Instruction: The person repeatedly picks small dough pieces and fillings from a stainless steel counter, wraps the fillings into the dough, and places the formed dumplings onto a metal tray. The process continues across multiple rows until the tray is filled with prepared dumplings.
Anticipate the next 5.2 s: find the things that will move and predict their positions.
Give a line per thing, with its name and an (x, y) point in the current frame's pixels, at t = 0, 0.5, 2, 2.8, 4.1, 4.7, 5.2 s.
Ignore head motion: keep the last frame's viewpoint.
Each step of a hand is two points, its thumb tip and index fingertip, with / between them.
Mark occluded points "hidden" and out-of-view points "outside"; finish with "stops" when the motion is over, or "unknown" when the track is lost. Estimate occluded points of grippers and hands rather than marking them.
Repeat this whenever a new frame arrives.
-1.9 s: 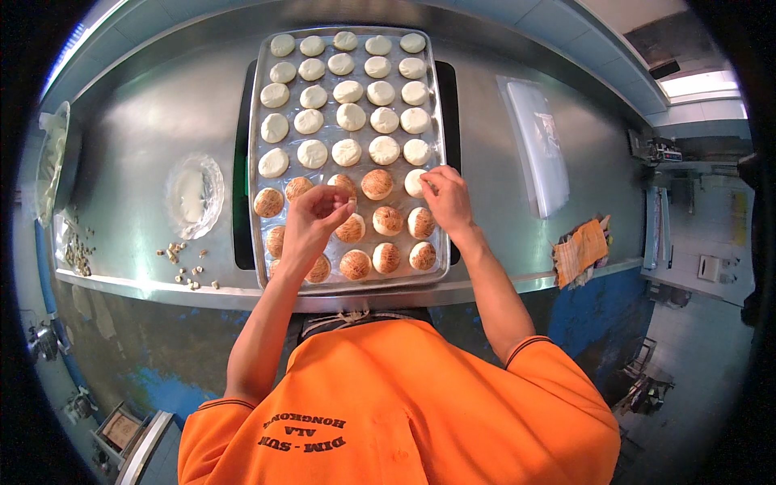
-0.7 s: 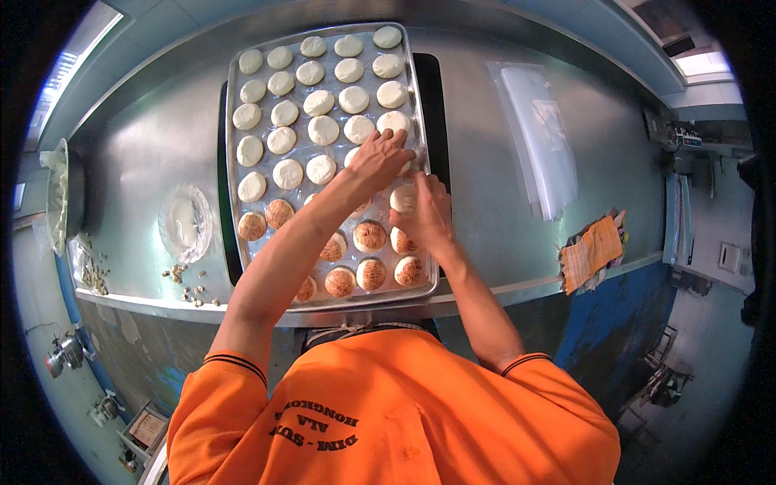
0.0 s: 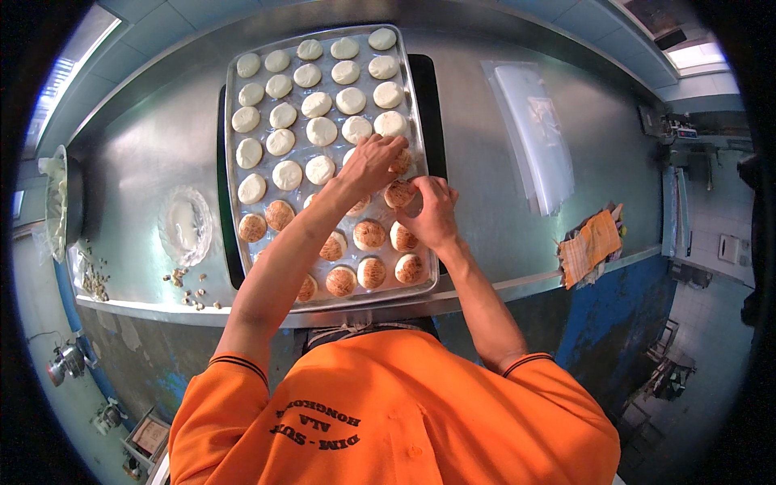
small dough stem: hidden hidden (211, 226) (180, 267) hidden hidden hidden
left hand: (391, 177)/(403, 145) (323, 239)/(321, 219) (187, 297)/(187, 293) (174, 294)/(175, 284) (312, 180)/(311, 169) (331, 178)/(323, 153) (338, 176)/(323, 146)
right hand: (398, 212)/(410, 186) (369, 216)/(379, 200) (210, 231)/(215, 227) (179, 270)/(183, 266) (375, 165)/(372, 162) (361, 171)/(370, 151) (357, 174)/(363, 148)

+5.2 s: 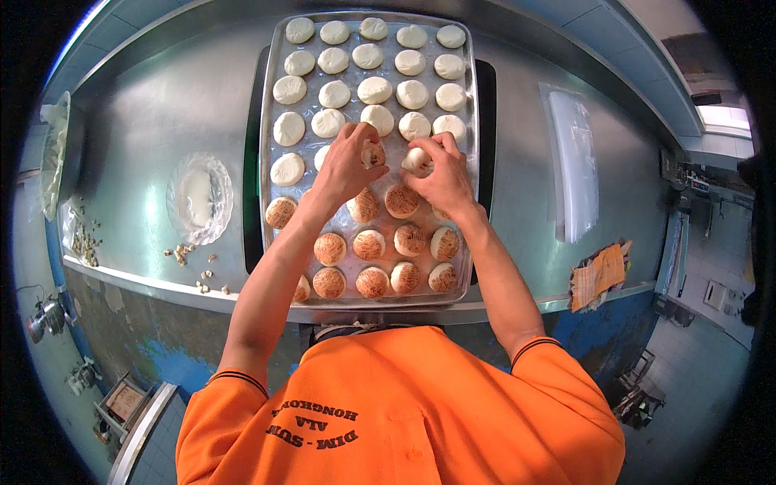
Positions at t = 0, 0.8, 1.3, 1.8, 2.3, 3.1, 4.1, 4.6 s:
small dough stem: hidden hidden hidden hidden hidden (186, 258) (198, 271) (199, 273)
small dough stem: hidden hidden hidden hidden hidden (198, 238) (207, 239) (197, 272)
left hand: (385, 171)/(375, 137) (381, 174)/(386, 141) (341, 187)/(333, 162) (202, 284)/(196, 273) (200, 269)/(192, 263) (187, 261)/(184, 254) (200, 277)/(200, 265) (199, 276)/(202, 266)
right hand: (406, 173)/(418, 147) (406, 172)/(419, 153) (388, 179)/(397, 170) (231, 272)/(229, 267) (212, 246)/(206, 242) (209, 243)/(204, 240) (205, 235)/(207, 231) (199, 275)/(198, 266)

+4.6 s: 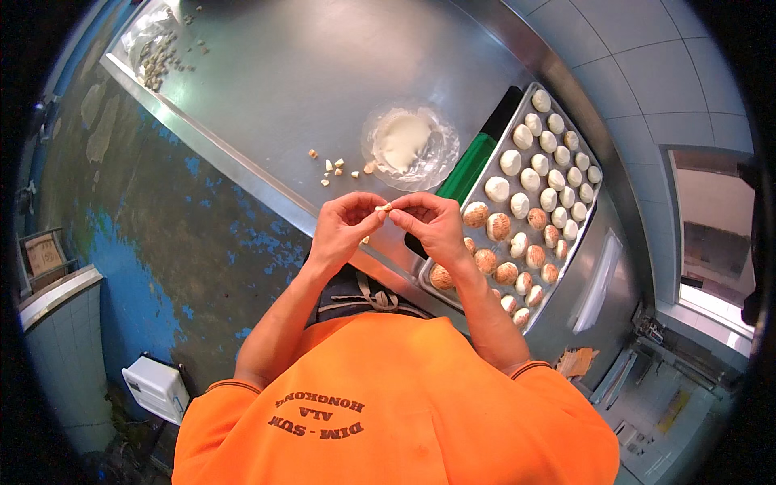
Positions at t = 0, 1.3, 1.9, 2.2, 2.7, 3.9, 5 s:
small dough stem: (380, 209) (402, 206) (501, 250) (520, 255) (495, 187) hidden hidden
small dough stem: (388, 207) (449, 177) (517, 256) (535, 261) hidden hidden hidden
left hand: (383, 212)/(385, 205) (399, 211)/(399, 198) (497, 255)/(496, 241) (516, 259)/(515, 248) (494, 191)/(494, 183) (485, 198)/(496, 176) (488, 199)/(498, 178)
right hand: (392, 213)/(390, 203) (449, 180)/(445, 176) (518, 265)/(524, 260) (537, 268)/(542, 265) (518, 208)/(520, 205) (504, 215)/(517, 188) (501, 208)/(520, 200)

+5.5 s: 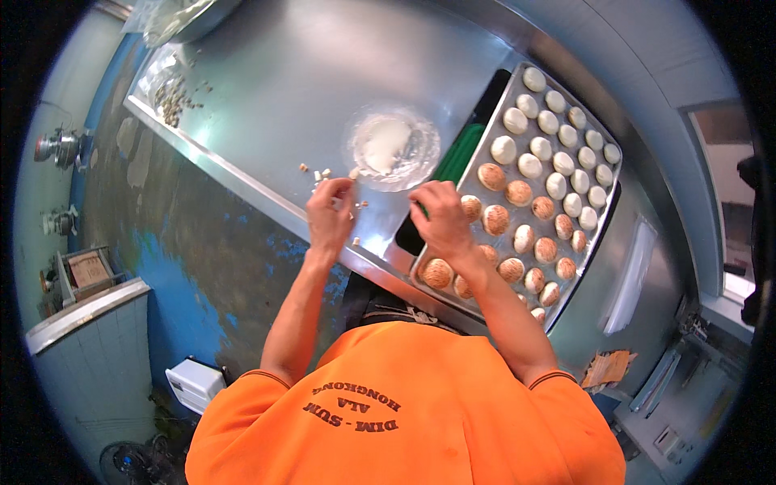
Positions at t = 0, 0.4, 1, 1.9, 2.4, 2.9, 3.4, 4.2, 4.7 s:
small dough stem: hidden hidden (317, 191) (370, 187) (452, 231) (513, 242) hidden hidden hidden
small dough stem: hidden hidden (409, 159) (406, 174) (463, 231) (523, 248) (547, 192) hidden hidden
left hand: (352, 191)/(351, 182) (309, 175)/(305, 162) (314, 190)/(311, 185) (364, 192)/(366, 183) (446, 235)/(451, 220) (509, 244)/(510, 234) (500, 154)/(503, 148) (495, 163)/(510, 136) (498, 164)/(510, 134)
right hand: (414, 206)/(413, 198) (338, 175)/(335, 169) (404, 163)/(408, 158) (412, 178)/(412, 169) (467, 244)/(469, 231) (526, 258)/(533, 249) (550, 198)/(551, 193) (528, 177)/(524, 163) (519, 179)/(528, 161)

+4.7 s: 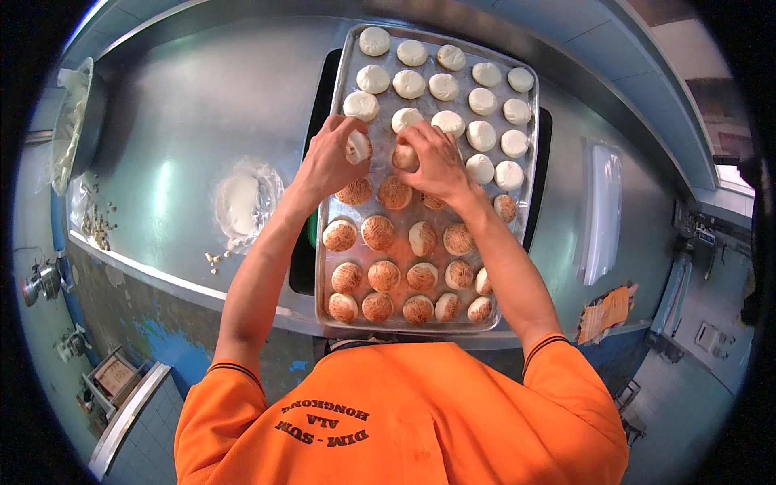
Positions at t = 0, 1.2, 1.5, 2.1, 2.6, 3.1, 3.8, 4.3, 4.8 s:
small dough stem: hidden hidden hidden (224, 257) (225, 263) (230, 267) (244, 276) (332, 300) (402, 249)
small dough stem: hidden hidden hidden (221, 261) (263, 220) (266, 194) (240, 288) (321, 329) (462, 230)
left hand: (365, 164)/(364, 124) (262, 250)/(256, 242) (223, 268)/(214, 259) (231, 258)/(223, 247) (230, 255)/(226, 250) (233, 267)/(231, 261) (240, 285)/(240, 271) (323, 309)/(324, 291) (396, 258)/(394, 248)
right hand: (399, 168)/(400, 143) (321, 241)/(318, 234) (253, 261)/(247, 258) (238, 261)/(236, 256) (273, 217)/(279, 212) (278, 192)/(279, 187) (267, 283)/(262, 271) (344, 320)/(339, 314) (464, 232)/(468, 221)

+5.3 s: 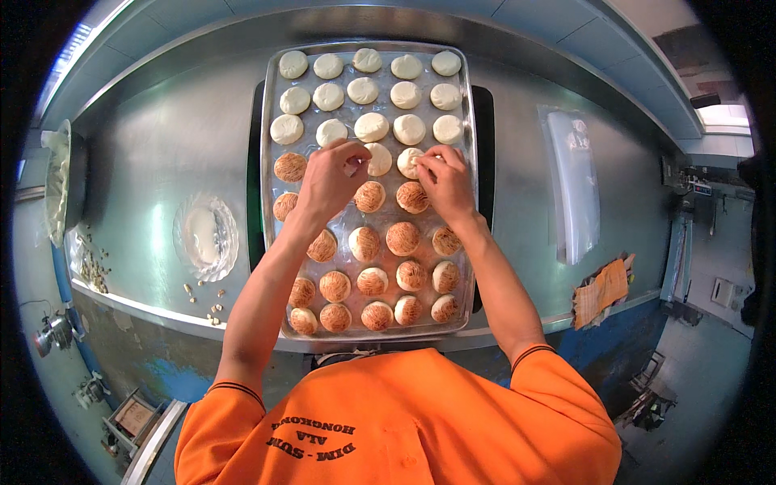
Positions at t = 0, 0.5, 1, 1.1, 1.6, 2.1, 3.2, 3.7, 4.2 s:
small dough stem: hidden hidden hidden hidden (194, 282) hidden (195, 291) (201, 309) (301, 287)
small dough stem: hidden hidden hidden hidden hidden (233, 262) (223, 223) (200, 316) (315, 285)
left hand: (363, 167)/(366, 157) (369, 162)/(372, 151) (259, 294)/(256, 286) (231, 302)/(229, 296) (202, 309)/(196, 302) (201, 279)/(197, 272) (196, 294)/(195, 289) (195, 313)/(200, 298) (291, 291)/(292, 279)
right hand: (420, 168)/(421, 161) (442, 182)/(445, 174) (296, 284)/(294, 278) (265, 302)/(262, 298) (230, 301)/(225, 297) (234, 268)/(233, 260) (227, 221)/(224, 216) (207, 319)/(200, 314) (326, 288)/(328, 284)

